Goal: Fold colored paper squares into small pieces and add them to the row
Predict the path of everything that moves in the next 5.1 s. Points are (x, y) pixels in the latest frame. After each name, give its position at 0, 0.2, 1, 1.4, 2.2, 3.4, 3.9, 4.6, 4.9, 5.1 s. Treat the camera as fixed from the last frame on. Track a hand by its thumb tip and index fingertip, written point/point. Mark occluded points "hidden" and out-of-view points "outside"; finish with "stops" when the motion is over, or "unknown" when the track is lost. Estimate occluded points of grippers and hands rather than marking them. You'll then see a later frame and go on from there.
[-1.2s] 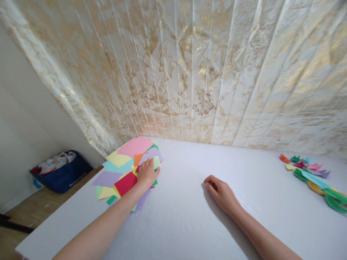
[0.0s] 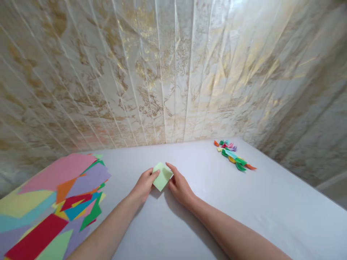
left hand: (162, 170)/(162, 172) (165, 172)/(165, 174) (162, 174)/(167, 175) (165, 174)/(162, 173) (163, 173)/(165, 166) (162, 171)/(163, 170) (161, 171)/(163, 169) (161, 173)/(166, 167) stops
right hand: (170, 181)/(164, 166) (172, 182)/(162, 177) (169, 177)/(169, 178) (170, 176)/(172, 179) (171, 172)/(176, 178) (171, 170)/(173, 175) (172, 170)/(174, 175) (172, 170)/(173, 175) stops

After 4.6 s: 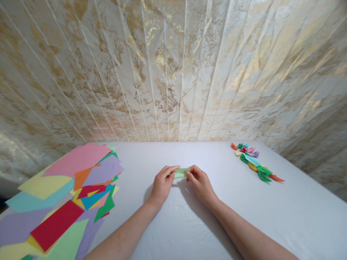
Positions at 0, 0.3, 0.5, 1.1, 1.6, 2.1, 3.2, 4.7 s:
light green paper square: (182, 173) (181, 173) (181, 173) (181, 174) (180, 175) (181, 179) (181, 181) (177, 181)
left hand: (175, 173)/(181, 167) (174, 173)/(181, 168) (174, 173)/(181, 168) (175, 173)/(180, 169) (174, 174)/(179, 170) (174, 176)/(176, 175) (176, 183)/(178, 186) (175, 200)/(174, 191)
right hand: (186, 172)/(187, 177) (186, 172)/(187, 175) (186, 172)/(186, 174) (187, 172)/(183, 168) (187, 172)/(184, 171) (188, 175)/(185, 176) (187, 176)/(183, 177) (185, 179)/(181, 179)

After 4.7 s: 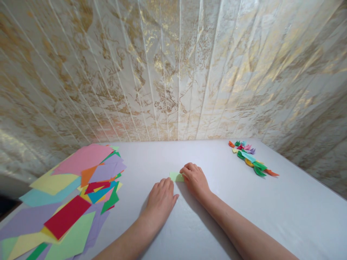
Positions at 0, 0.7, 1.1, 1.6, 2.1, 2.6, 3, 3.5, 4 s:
left hand: (175, 194)/(174, 187) (173, 195)/(174, 185) (173, 194)/(174, 185) (178, 195)/(179, 183) (175, 180)/(178, 180) (177, 183)/(181, 186) (175, 187)/(179, 192) (176, 188)/(177, 191) (175, 190)/(178, 195)
right hand: (184, 175)/(180, 175) (187, 180)/(184, 184) (193, 178)/(191, 184) (190, 182)/(185, 185) (178, 179)/(183, 184) (178, 183)/(182, 187) (176, 190)/(181, 190) (177, 191)/(182, 191) (176, 193)/(182, 193)

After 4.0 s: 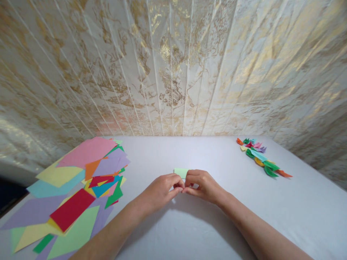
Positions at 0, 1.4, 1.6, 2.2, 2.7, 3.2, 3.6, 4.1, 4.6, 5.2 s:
light green paper square: (181, 173) (184, 174) (185, 175) (184, 180) (183, 180) (179, 175) (178, 171) (180, 172) stops
left hand: (181, 189)/(183, 194) (175, 184)/(183, 179) (176, 185)/(183, 179) (180, 189)/(183, 175) (183, 194)/(180, 180) (176, 179)/(179, 180) (175, 172)/(175, 167) (179, 176)/(176, 177) (178, 173)/(179, 179) (180, 174)/(178, 181)
right hand: (182, 191)/(187, 191) (196, 169)/(191, 164) (194, 172)/(188, 167) (188, 175)/(183, 172) (187, 172)/(185, 172) (186, 175)/(183, 171) (184, 175)/(185, 177) stops

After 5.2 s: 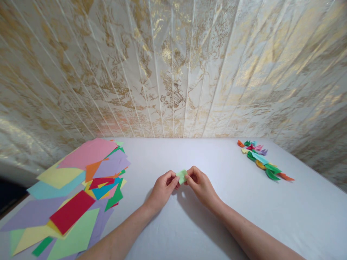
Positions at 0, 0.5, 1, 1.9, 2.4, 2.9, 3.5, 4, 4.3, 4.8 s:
light green paper square: (182, 177) (182, 176) (182, 178) (180, 176) (181, 176) (182, 185) (179, 182) (179, 180) stops
left hand: (180, 177)/(179, 184) (180, 176)/(178, 184) (182, 179)/(179, 186) (180, 174)/(177, 183) (181, 179)/(178, 186) (180, 179)/(181, 182) (176, 174)/(175, 177) (179, 176)/(179, 178) (178, 179)/(179, 182) (176, 176)/(177, 178)
right hand: (185, 175)/(187, 180) (183, 176)/(184, 175) (182, 177)/(187, 184) (184, 173)/(186, 183) (185, 175)/(187, 177) (186, 182)/(184, 184) (189, 178)/(189, 180) (183, 179)/(183, 183) (184, 181)/(183, 185) (186, 178)/(187, 182)

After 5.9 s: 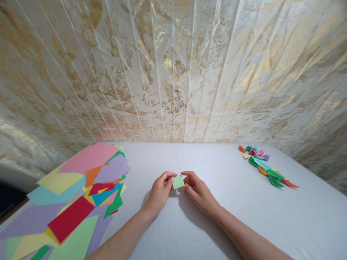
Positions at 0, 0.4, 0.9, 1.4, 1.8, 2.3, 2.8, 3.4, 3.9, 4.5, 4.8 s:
light green paper square: (178, 182) (178, 182) (178, 184) (185, 183) (185, 182) (186, 182) (181, 186) (181, 184) (183, 181) stops
left hand: (175, 178)/(177, 177) (174, 178)/(177, 177) (176, 178)/(179, 178) (180, 183)/(182, 186) (181, 186)/(183, 187) (181, 190)/(183, 187) (179, 186)/(178, 190) (179, 191)/(178, 195) (178, 181)/(172, 189) (176, 179)/(170, 187) (177, 181)/(173, 189)
right hand: (187, 186)/(181, 176) (186, 187)/(181, 177) (186, 187)/(180, 177) (188, 179)/(190, 186) (188, 178)/(190, 185) (188, 178)/(191, 185) (186, 180)/(189, 184) (181, 190)/(181, 183) (192, 180)/(190, 164) (188, 183)/(181, 183) (187, 181)/(186, 185)

